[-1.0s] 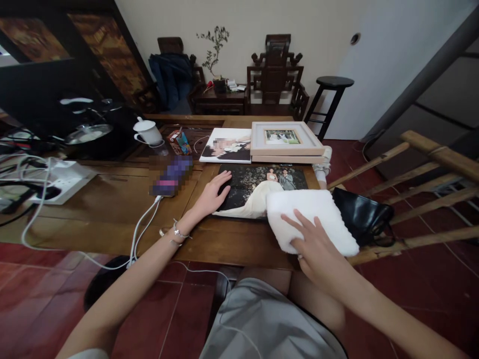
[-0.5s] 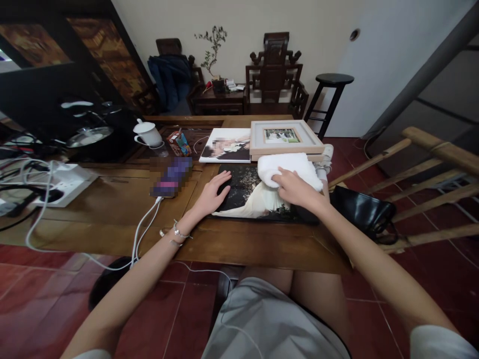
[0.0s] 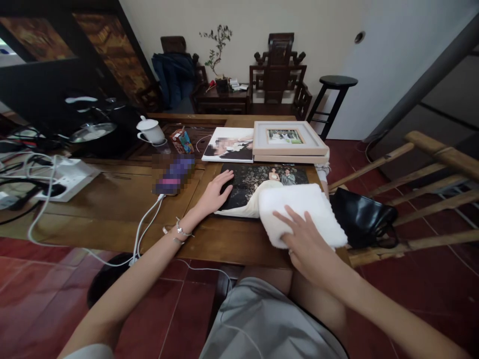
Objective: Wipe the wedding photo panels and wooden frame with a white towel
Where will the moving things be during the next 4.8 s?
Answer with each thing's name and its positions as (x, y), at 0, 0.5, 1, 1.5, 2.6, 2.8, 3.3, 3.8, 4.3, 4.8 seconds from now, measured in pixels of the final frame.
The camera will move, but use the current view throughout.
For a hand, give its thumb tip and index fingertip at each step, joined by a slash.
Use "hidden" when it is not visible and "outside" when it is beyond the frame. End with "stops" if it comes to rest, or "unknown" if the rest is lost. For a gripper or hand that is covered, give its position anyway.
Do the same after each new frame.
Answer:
folded white towel: (299, 214) (285, 177) (283, 179) (282, 217) (270, 221) (267, 193) (263, 181) (270, 197) (252, 191) (280, 195)
left hand: (233, 185)/(237, 176) (233, 185)/(237, 176) (233, 186)/(237, 177) (232, 185)/(235, 172) (233, 186)/(236, 175) (233, 186)/(236, 176) (232, 186)/(236, 176) (233, 186)/(237, 175) (220, 177)/(227, 164) (238, 187)/(239, 177)
right hand: (298, 246)/(280, 243) (279, 193)/(265, 194) (277, 198)/(262, 196) (275, 248)/(257, 243) (258, 252)/(244, 248) (257, 214)/(242, 210) (253, 201)/(240, 197) (264, 219)/(246, 215) (245, 215)/(230, 215) (283, 221)/(265, 220)

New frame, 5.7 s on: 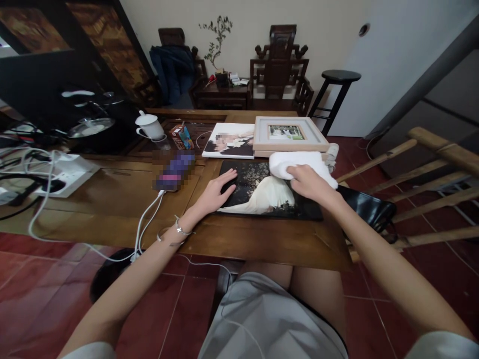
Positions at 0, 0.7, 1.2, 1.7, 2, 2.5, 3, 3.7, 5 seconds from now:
folded white towel: (302, 169) (312, 207) (302, 166) (317, 222) (309, 208) (288, 168) (294, 219) (282, 167) (273, 171)
right hand: (297, 180)/(287, 183) (316, 234)/(299, 234) (300, 179)/(290, 181) (317, 251)/(300, 252) (308, 233)/(290, 231) (283, 182)/(271, 181) (289, 250)/(270, 247) (277, 180)/(265, 180) (266, 187)/(253, 183)

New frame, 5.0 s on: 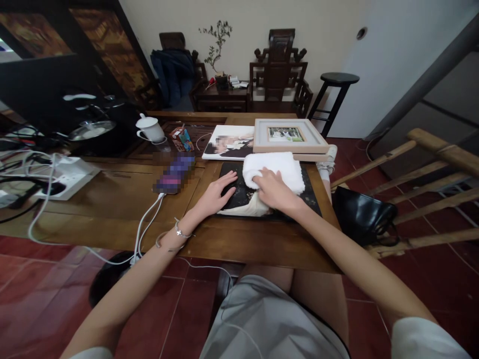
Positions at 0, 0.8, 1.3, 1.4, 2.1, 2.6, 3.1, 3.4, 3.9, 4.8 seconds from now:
folded white towel: (273, 173) (275, 179) (264, 190) (270, 205) (259, 181) (276, 208) (252, 165) (263, 166) (306, 183) (301, 169)
left hand: (237, 188)/(240, 178) (236, 187)/(235, 174) (232, 187)/(235, 172) (232, 187)/(235, 173) (225, 177)/(230, 167) (236, 186)/(236, 170) (236, 188)/(239, 178) stops
right hand: (266, 188)/(253, 184) (271, 199)/(255, 194) (254, 213)/(242, 212) (263, 234)/(249, 235) (252, 202)/(237, 198) (281, 238)/(263, 240) (246, 174)/(235, 174) (248, 171)/(240, 172) (307, 205)/(294, 204) (298, 182)/(289, 183)

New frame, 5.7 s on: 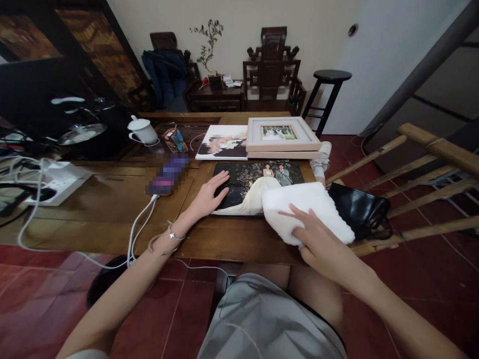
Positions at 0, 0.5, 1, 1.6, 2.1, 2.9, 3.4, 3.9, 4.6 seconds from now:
folded white towel: (305, 213) (290, 170) (290, 189) (278, 185) (273, 165) (268, 194) (262, 168) (266, 212) (255, 177)
right hand: (307, 245)/(288, 243) (285, 185)/(275, 186) (287, 213)/(270, 208) (273, 202)/(257, 200) (266, 177)/(257, 179) (266, 218)/(248, 215) (255, 183)/(243, 179) (256, 242)/(242, 239) (245, 198)/(234, 194)

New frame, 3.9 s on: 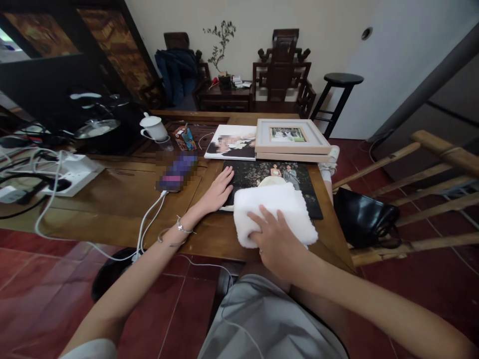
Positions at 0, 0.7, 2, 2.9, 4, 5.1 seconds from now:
folded white towel: (273, 214) (263, 178) (273, 208) (248, 162) (311, 199) (316, 223)
right hand: (262, 244)/(248, 240) (252, 199)/(241, 194) (273, 240)/(256, 240) (236, 166)/(230, 168) (315, 229)/(301, 230) (316, 258)/(301, 261)

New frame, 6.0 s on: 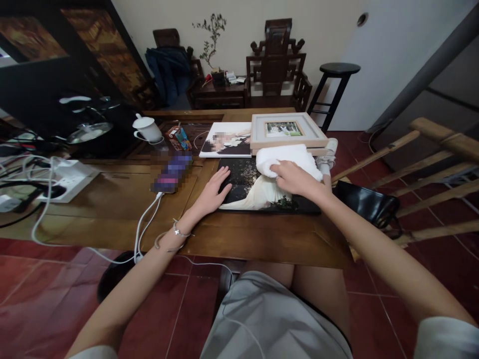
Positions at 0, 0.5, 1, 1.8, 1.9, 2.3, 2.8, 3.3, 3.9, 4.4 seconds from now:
folded white towel: (288, 164) (290, 213) (272, 165) (273, 214) (271, 208) (262, 165) (264, 186) (266, 185) (253, 200) (270, 168)
left hand: (231, 185)/(233, 172) (232, 184)/(233, 172) (228, 183)/(232, 172) (225, 185)/(233, 171) (225, 184)/(233, 171) (225, 185)/(233, 172) (225, 185)/(233, 172) (226, 184)/(233, 172) (216, 172)/(227, 162) (228, 178)/(235, 174)
right hand: (283, 176)/(273, 178) (288, 248)/(269, 245) (266, 179)/(253, 178) (264, 244)/(248, 240) (262, 238)/(245, 234) (252, 178)/(239, 177) (253, 209)/(240, 206) (259, 204)/(245, 202) (254, 229)/(241, 234) (262, 176)/(253, 178)

